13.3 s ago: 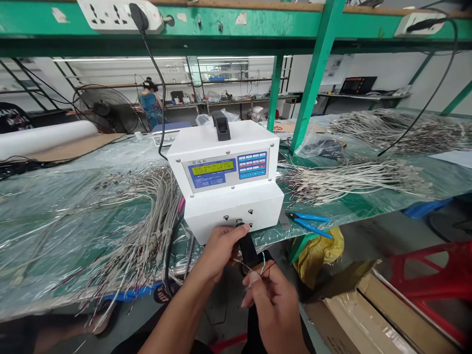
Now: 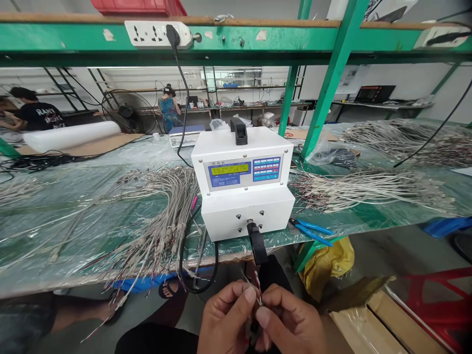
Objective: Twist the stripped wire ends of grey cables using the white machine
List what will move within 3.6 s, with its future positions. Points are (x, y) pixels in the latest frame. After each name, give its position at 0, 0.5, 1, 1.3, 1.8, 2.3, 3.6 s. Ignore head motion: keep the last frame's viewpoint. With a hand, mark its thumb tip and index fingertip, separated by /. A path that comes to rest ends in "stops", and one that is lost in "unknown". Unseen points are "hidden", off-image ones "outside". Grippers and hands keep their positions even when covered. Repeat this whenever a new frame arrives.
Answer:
grey cable with stripped ends: (258, 309) (267, 305) (276, 302) (267, 308) (275, 299) (261, 275) (264, 279)

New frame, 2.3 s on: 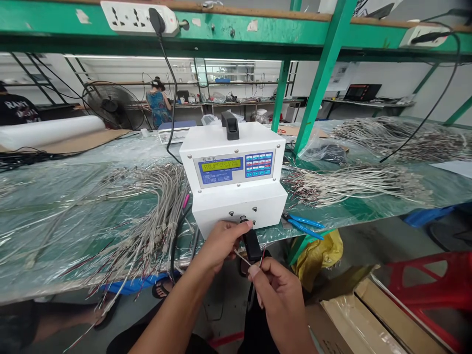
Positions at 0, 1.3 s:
left hand: (254, 221)/(235, 239) (231, 275)/(242, 292)

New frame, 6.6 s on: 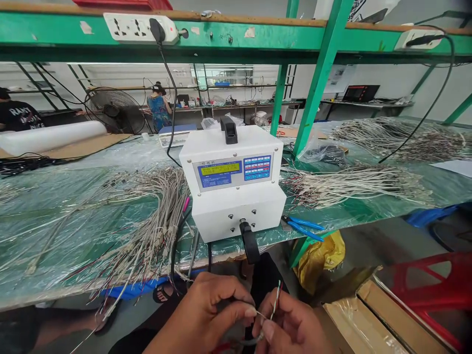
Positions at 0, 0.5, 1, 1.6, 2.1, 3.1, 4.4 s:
grey cable with stripped ends: (265, 325) (261, 295) (257, 274) (257, 268) (255, 273) (279, 326) (253, 277)
left hand: (254, 302)/(254, 327) (228, 238)/(228, 257) (255, 227)/(239, 244) (254, 227)/(241, 242) (215, 252)/(234, 271) (242, 275)/(248, 295) (236, 222)/(238, 247)

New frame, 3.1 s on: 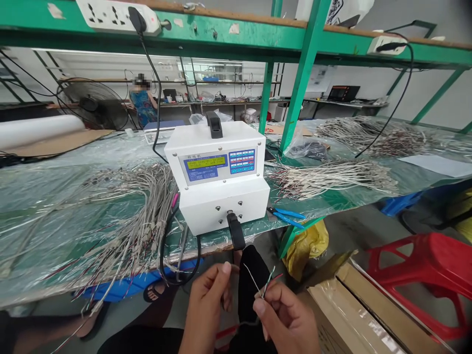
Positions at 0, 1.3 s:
grey cable with stripped ends: (260, 300) (239, 262)
left hand: (228, 259)/(234, 278) (223, 212)/(224, 236)
right hand: (258, 297)/(263, 314) (235, 259)/(238, 264)

